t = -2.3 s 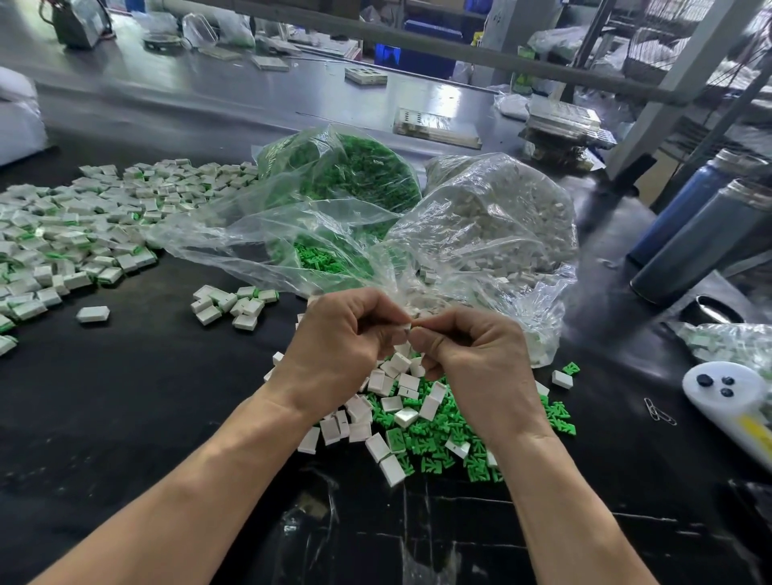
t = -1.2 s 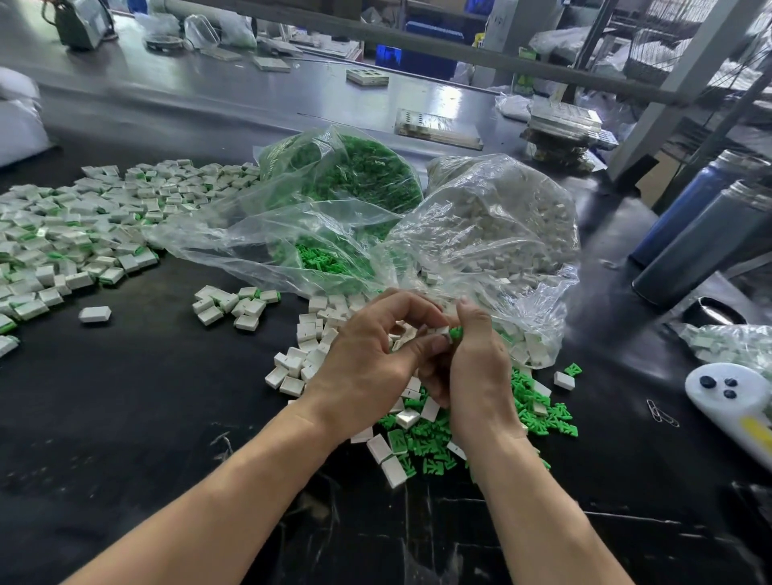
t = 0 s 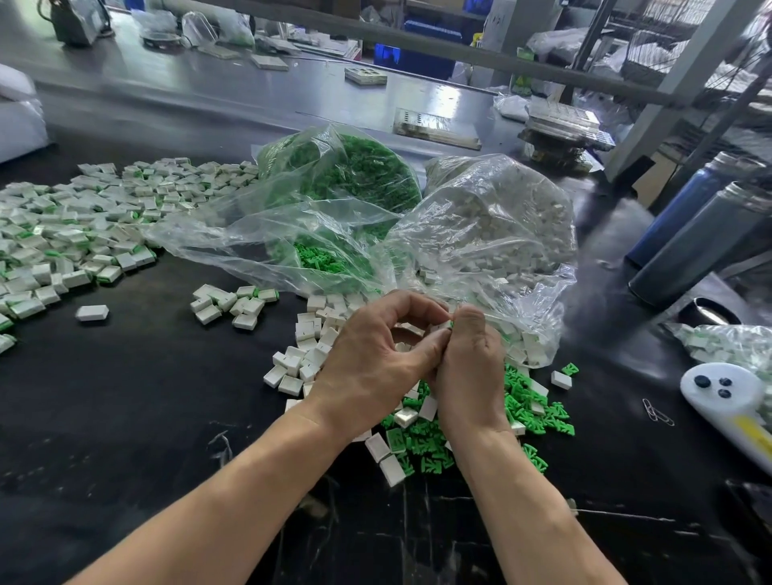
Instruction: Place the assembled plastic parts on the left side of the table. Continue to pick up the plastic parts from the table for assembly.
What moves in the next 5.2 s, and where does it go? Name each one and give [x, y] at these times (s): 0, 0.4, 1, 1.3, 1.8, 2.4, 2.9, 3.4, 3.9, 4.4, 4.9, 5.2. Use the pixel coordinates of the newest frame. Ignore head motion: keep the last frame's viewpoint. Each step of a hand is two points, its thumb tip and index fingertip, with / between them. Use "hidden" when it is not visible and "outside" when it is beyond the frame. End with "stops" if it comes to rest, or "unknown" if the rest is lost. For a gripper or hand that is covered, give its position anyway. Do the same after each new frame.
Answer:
white and green plastic part: [445, 324] [443, 321] [420, 301] [416, 305] [411, 312] hidden hidden hidden hidden hidden hidden hidden
left hand: [446, 335]/[445, 324] [446, 330]/[445, 320] [421, 310]/[417, 301] [416, 312]/[415, 303] [424, 319]/[419, 301] [285, 285]/[278, 280] [259, 288]/[251, 278] [373, 322]/[369, 305] [379, 324]/[382, 310] [369, 325]/[379, 307] [396, 317]/[399, 296] [398, 317]/[399, 287]
right hand: [458, 304]/[407, 300] [459, 302]/[404, 298] [464, 283]/[428, 316] [423, 304]/[421, 304] [424, 301]/[419, 310] [445, 311]/[439, 334] [452, 313]/[446, 333] [455, 331]/[458, 324] [444, 342]/[448, 328] [438, 330]/[449, 324] [445, 332]/[449, 323] [445, 328]/[451, 328]

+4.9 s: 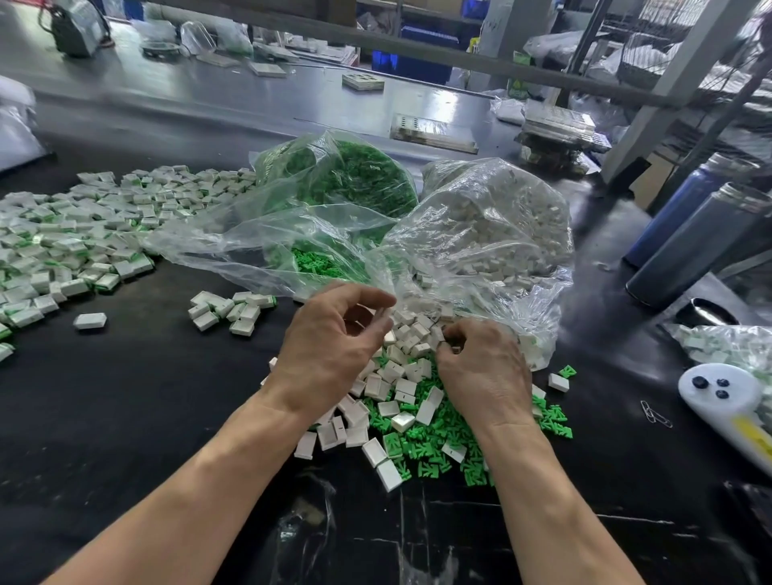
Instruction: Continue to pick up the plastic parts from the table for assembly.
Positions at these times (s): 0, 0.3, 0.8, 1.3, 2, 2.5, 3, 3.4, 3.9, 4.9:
white plastic housing: [382, 314] [386, 309] [390, 316] [394, 318] [392, 317] [395, 324] [393, 319] [393, 326] [394, 330] [398, 320]
left hand: [392, 322]/[395, 300] [394, 322]/[395, 291] [396, 326]/[400, 302] [400, 330]/[401, 304] [399, 328]/[400, 306] [401, 333]/[408, 314] [400, 327]/[400, 302] [396, 332]/[401, 327] [392, 339]/[401, 331] [402, 328]/[405, 317]
right hand: [442, 335]/[446, 327] [442, 331]/[448, 331] [444, 317]/[445, 314] [421, 320]/[417, 308] [414, 319]/[413, 313] [412, 326]/[408, 324] [410, 322]/[407, 325] [404, 334]/[404, 333] [401, 340]/[402, 339] [434, 301]/[407, 315]

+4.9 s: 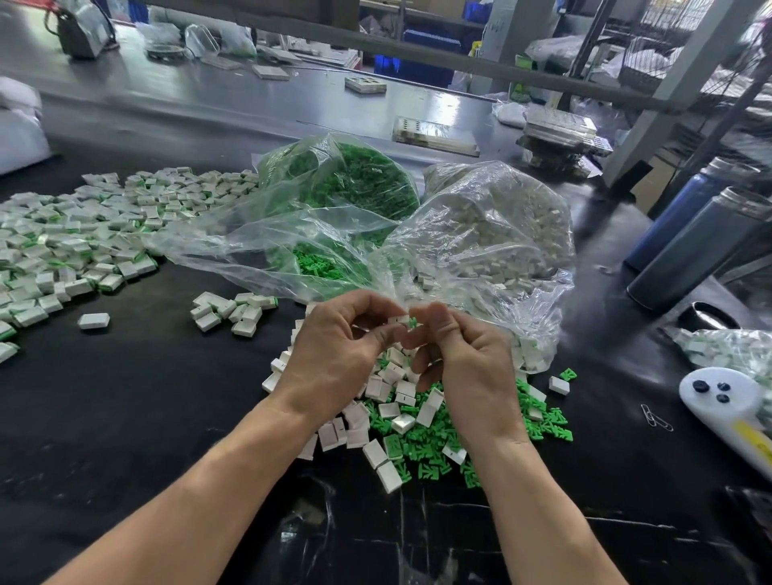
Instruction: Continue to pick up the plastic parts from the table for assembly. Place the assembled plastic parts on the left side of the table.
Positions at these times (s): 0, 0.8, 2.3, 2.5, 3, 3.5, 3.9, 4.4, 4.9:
white plastic housing: [399, 322] [427, 335] [432, 330] [429, 326] [407, 312] [408, 323] hidden hidden hidden
green plastic clip: [413, 322] [439, 334] hidden [438, 324] [410, 310] hidden hidden hidden hidden
left hand: [403, 330]/[406, 319] [437, 347]/[435, 334] [439, 340]/[435, 329] [434, 334]/[432, 328] [414, 320]/[410, 311] [421, 333]/[411, 319] [360, 306]/[356, 292] [268, 281]/[259, 285] [256, 295]/[237, 290]
right hand: [435, 304]/[408, 317] [441, 304]/[395, 334] [444, 306]/[396, 320] [454, 296]/[405, 341] [418, 311]/[413, 311] [423, 312]/[411, 323] [440, 305]/[423, 325] [438, 324]/[435, 337] [440, 326]/[440, 341]

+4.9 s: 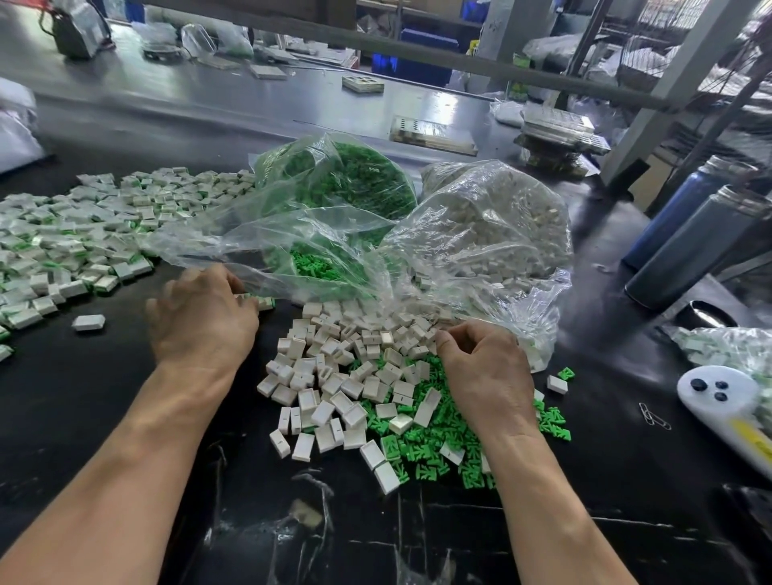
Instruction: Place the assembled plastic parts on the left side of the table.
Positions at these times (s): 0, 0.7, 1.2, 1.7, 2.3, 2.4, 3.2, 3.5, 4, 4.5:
white plastic housing: hidden hidden hidden hidden [373, 315] [376, 315] [393, 320] stops
left hand: [252, 295]/[234, 291] [335, 326]/[338, 312] [341, 321]/[338, 303] [356, 303]/[356, 304] [378, 319]/[380, 306] [380, 322]/[384, 301] [389, 330]/[399, 317] [393, 330]/[398, 315] [391, 332]/[397, 315] [390, 333]/[396, 320]
right hand: [438, 326]/[437, 341] [445, 331]/[442, 330] [433, 340]/[441, 330] [429, 350]/[426, 337] [436, 322]/[433, 321] [430, 322]/[427, 317] [412, 327]/[410, 308] [408, 323]/[412, 312] [407, 331]/[406, 318] [406, 329]/[403, 325]

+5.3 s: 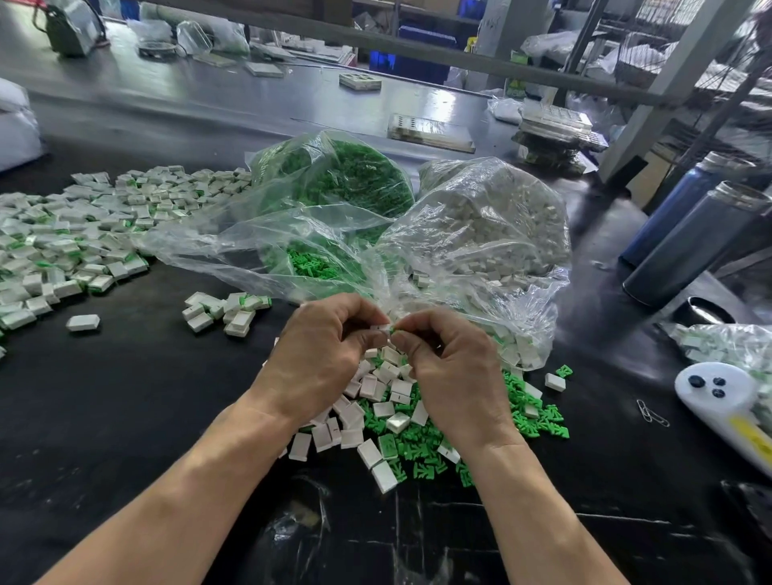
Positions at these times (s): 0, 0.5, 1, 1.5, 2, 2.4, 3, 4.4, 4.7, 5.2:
white plastic housing: [384, 329] [384, 335] [386, 329] [387, 318] [424, 332] [429, 330] [424, 330] [393, 317] [393, 320] hidden
green plastic clip: [392, 329] [394, 326] [397, 322] [399, 318] [436, 332] hidden hidden hidden hidden hidden
left hand: [380, 337]/[388, 327] [380, 341]/[392, 335] [380, 336]/[391, 328] [390, 323]/[390, 314] [430, 344]/[429, 332] [435, 344]/[433, 330] [431, 341]/[429, 331] [408, 328]/[395, 308] [409, 326]/[400, 311] [349, 293]/[342, 277]
right hand: [394, 337]/[393, 332] [392, 341]/[391, 339] [394, 338]/[391, 332] [429, 299]/[398, 318] [442, 300]/[395, 329] [444, 298]/[392, 308] [444, 299]/[388, 303] [406, 311]/[400, 315] [412, 311]/[400, 319] [433, 310]/[427, 325]

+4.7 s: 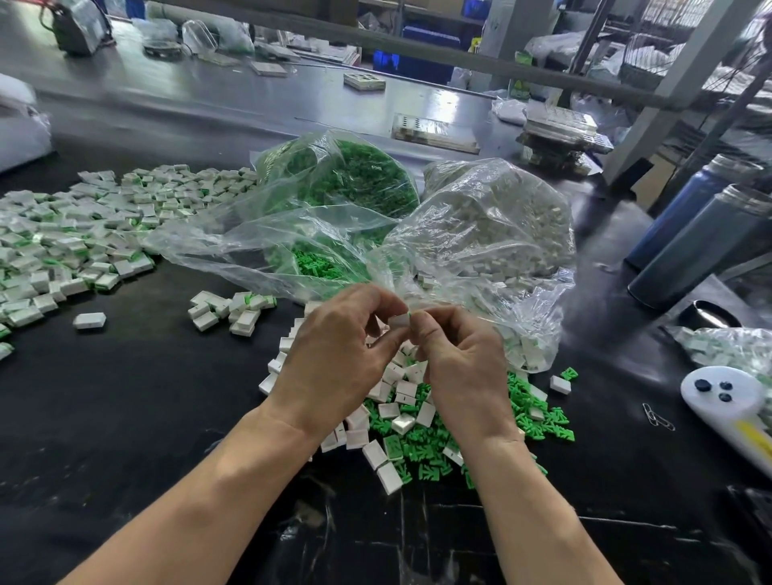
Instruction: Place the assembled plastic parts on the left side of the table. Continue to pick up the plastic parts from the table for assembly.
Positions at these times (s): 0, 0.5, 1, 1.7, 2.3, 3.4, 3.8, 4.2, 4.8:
white plastic housing: hidden hidden hidden hidden hidden hidden [361, 317] [379, 320] [383, 311]
green plastic clip: hidden hidden hidden hidden hidden [431, 328] [424, 326] [418, 320] [410, 318]
left hand: [415, 327]/[406, 312] [356, 294]/[348, 277] [266, 303]/[261, 296] [291, 298]/[273, 297] [370, 345]/[345, 338] [361, 326]/[355, 328] [371, 327]/[367, 309] [382, 330]/[384, 312] [386, 314]/[391, 295]
right hand: [418, 312]/[406, 320] [439, 311]/[433, 327] [447, 318]/[443, 329] [452, 331]/[454, 345] [432, 370]/[436, 363] [435, 320]/[434, 324] [424, 326]/[427, 322] [419, 323]/[421, 313] [412, 327]/[414, 311]

